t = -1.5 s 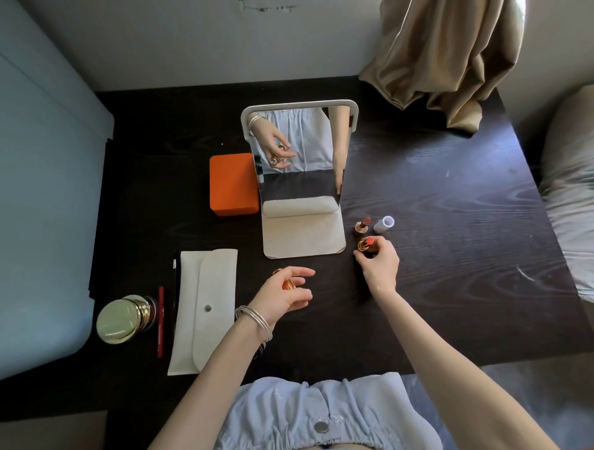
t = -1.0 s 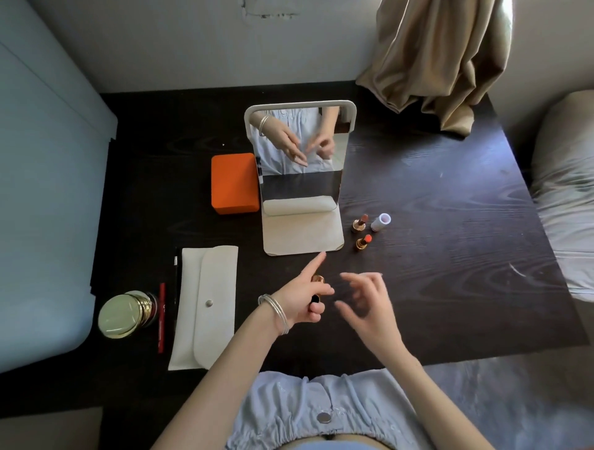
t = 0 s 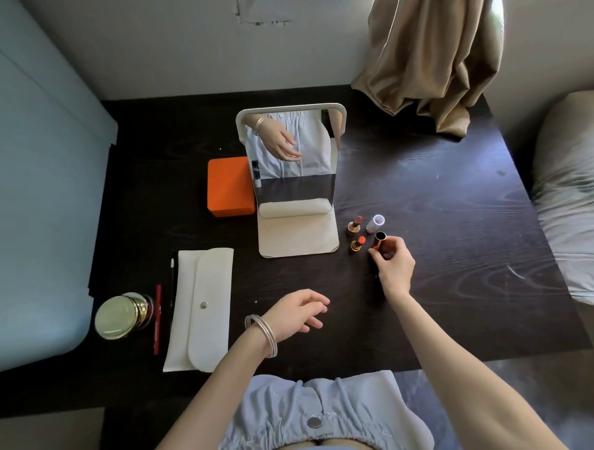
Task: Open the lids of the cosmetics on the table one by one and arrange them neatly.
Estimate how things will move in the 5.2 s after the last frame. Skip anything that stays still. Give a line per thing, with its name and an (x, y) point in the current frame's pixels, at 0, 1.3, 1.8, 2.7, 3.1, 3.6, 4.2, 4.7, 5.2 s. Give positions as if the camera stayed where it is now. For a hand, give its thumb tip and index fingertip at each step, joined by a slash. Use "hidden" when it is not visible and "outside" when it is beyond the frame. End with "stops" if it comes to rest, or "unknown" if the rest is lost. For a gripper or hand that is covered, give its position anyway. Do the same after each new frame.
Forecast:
silver lipstick with dark red tip: hidden hidden hidden hidden (279, 285) (289, 266) (296, 268) (310, 270) (328, 286)
black lipstick cap: hidden hidden hidden (252, 344) (270, 266) (278, 246) (284, 245) (281, 255) (284, 294)
left hand: (320, 300)/(332, 300) (317, 300)/(329, 299) (314, 299)/(326, 299) (247, 306)/(259, 299) (271, 271)/(279, 266) (279, 241)/(293, 250) (290, 238)/(296, 247) (277, 257)/(277, 253) (291, 298)/(294, 289)
right hand: (371, 250)/(379, 242) (370, 250)/(377, 249) (370, 252)/(376, 249) (263, 356)/(248, 333) (272, 295)/(267, 299) (278, 263)/(281, 282) (288, 272)/(294, 279) (300, 284)/(292, 276) (315, 301)/(316, 289)

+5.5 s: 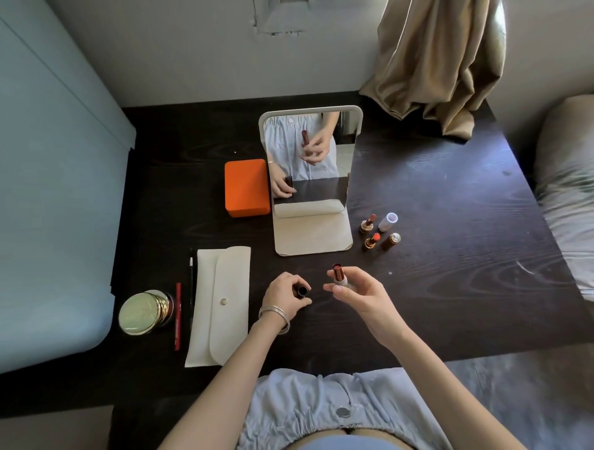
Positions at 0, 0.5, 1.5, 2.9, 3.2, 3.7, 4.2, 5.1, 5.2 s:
silver lipstick with dark red tip: (340, 276) (318, 272) (337, 269) (371, 266) stops
black lipstick cap: (301, 291) hidden hidden hidden (302, 292) (302, 292) (320, 288) (401, 272) (401, 267)
left hand: (312, 299)/(310, 286) (347, 273)/(345, 264) (353, 269)/(336, 262) (347, 285)/(327, 245) (307, 303)/(305, 281) (308, 299)/(302, 266) (329, 293)/(326, 275) (341, 299)/(350, 288) (340, 299)/(350, 290)
right hand: (331, 289)/(329, 274) (319, 286)/(317, 271) (320, 271)/(305, 273) (355, 275)/(362, 267) (367, 274)/(369, 266) (363, 273)/(375, 259) (323, 316)/(321, 295) (393, 277)/(400, 269) (392, 272)/(398, 264)

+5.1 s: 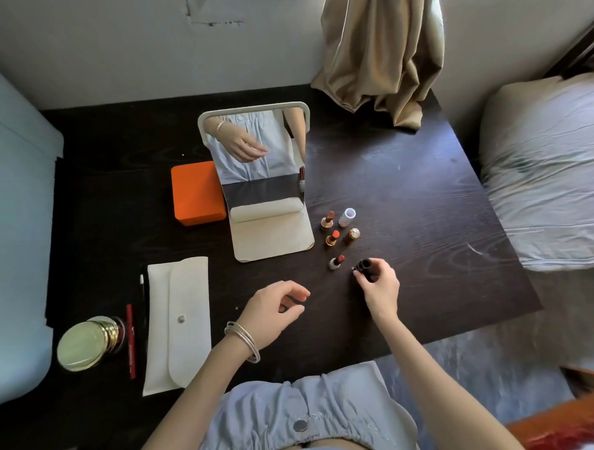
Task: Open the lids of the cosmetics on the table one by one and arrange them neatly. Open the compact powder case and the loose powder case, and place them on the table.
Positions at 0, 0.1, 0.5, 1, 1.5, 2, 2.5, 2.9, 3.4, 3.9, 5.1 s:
round gold compact powder case: (84, 344) (84, 344) (84, 344) (84, 344) (84, 344) (84, 344) (96, 335) (195, 308) (251, 288) (262, 291) (257, 318)
left hand: (303, 304)/(311, 292) (302, 304)/(311, 293) (302, 297)/(311, 288) (295, 299)/(303, 291) (275, 297)/(281, 290) (172, 332)/(169, 317) (118, 350)/(85, 315) (224, 311)/(194, 262) (276, 300)/(254, 256) (280, 303)/(266, 259) (262, 287)/(263, 284)
right hand: (355, 272)/(361, 263) (355, 267)/(360, 259) (353, 268)/(358, 259) (349, 269)/(358, 255) (307, 294)/(315, 294) (188, 332)/(189, 313) (170, 350)/(168, 334) (201, 299)/(190, 279) (248, 290)/(256, 269) (258, 296)/(252, 271) (275, 284)/(265, 258)

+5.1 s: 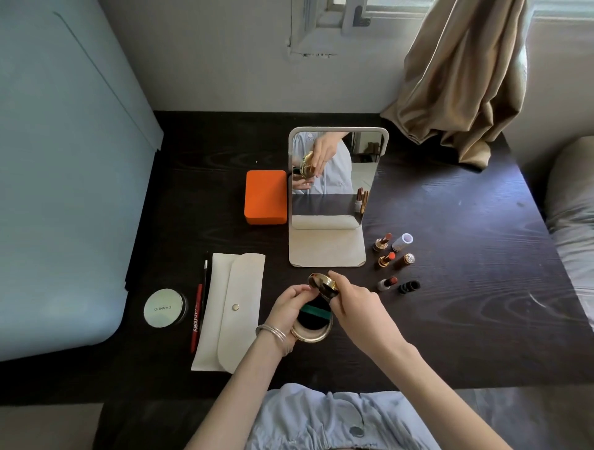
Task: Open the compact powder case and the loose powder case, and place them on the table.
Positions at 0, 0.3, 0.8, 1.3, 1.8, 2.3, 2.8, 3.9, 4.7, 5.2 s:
round gold compact powder case: (313, 318) (310, 317) (315, 315) (339, 287) (343, 289) stops
loose powder jar with white puff: (172, 308) (172, 308) (172, 308) (172, 308) (172, 308) (172, 308) (172, 308) (257, 295) (354, 336) (367, 320)
round loose powder lid: (163, 308) (163, 308) (163, 308) (163, 308) (163, 308) (163, 308) (163, 308) (242, 293) (349, 335) (363, 317)
left hand: (318, 291)/(318, 289) (319, 298)/(318, 291) (319, 307)/(324, 301) (340, 283)/(340, 275) (333, 287)/(329, 271) (329, 283)/(327, 268) (326, 281)/(321, 271) (262, 310)/(252, 255) (364, 346)/(343, 307) (386, 333)/(380, 297)
right hand: (333, 290)/(326, 265) (345, 283)/(332, 270) (356, 281)/(342, 274) (346, 293)/(348, 297) (350, 297)/(354, 300) (350, 295)/(356, 297) (353, 294)/(362, 298) (290, 286)/(276, 302) (333, 303)/(331, 311) (354, 295)/(336, 302)

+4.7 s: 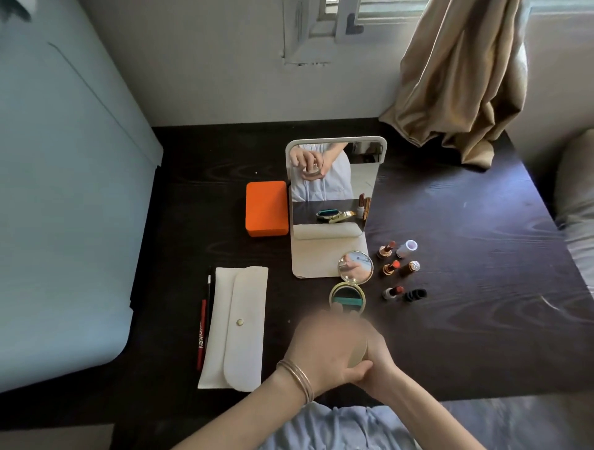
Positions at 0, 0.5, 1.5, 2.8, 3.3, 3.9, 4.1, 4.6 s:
loose powder jar with white puff: (360, 351) (373, 334) (358, 318) (342, 313) (299, 298) (300, 304) stops
round loose powder lid: (355, 351) (368, 332) (353, 317) (294, 314) (252, 309) (264, 297) (270, 290) (288, 267)
left hand: (370, 362)/(347, 321) (392, 349)/(384, 310) (368, 313)/(356, 288) (287, 287)/(310, 294) (242, 286)/(263, 291) (259, 274)/(271, 280) (277, 283)/(277, 279) (284, 256)/(287, 254)
right hand: (338, 317)/(336, 326) (359, 308)/(340, 316) (359, 310)/(342, 312) (338, 323)/(324, 304) (300, 297)/(305, 284) (306, 298)/(308, 280) (314, 297)/(311, 279) (304, 263)/(304, 261)

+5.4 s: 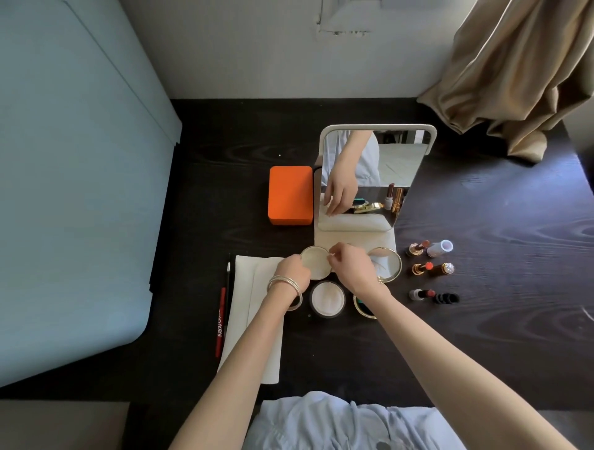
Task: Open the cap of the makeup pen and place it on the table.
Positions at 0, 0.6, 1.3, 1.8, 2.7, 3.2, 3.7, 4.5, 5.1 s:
black makeup pencil with brush end: (226, 301) (226, 301) (247, 265) (358, 301) (401, 324) (430, 337) (452, 338) (448, 345) (423, 326)
clear pencil cap: hidden hidden (242, 314) (347, 355) (348, 324) (368, 349) (345, 332) (389, 352) (368, 350)
red makeup pen: (220, 322) (220, 313) (234, 300) (309, 288) (325, 304) (330, 310) (336, 317) (368, 336) (353, 338)
left hand: (300, 266)/(301, 257) (220, 315)/(208, 307) (245, 287)/(241, 281) (317, 299)/(320, 284) (341, 325)/(340, 327) (369, 348)/(350, 368) (342, 332)/(343, 350) (390, 355)/(392, 363) (369, 354)/(370, 365)
right hand: (332, 252)/(333, 248) (270, 329)/(267, 319) (291, 288)/(278, 283) (350, 303)/(343, 305) (384, 325)/(376, 320) (388, 339)/(378, 343) (416, 337)/(413, 339) (431, 343)/(428, 352) (418, 322)/(413, 334)

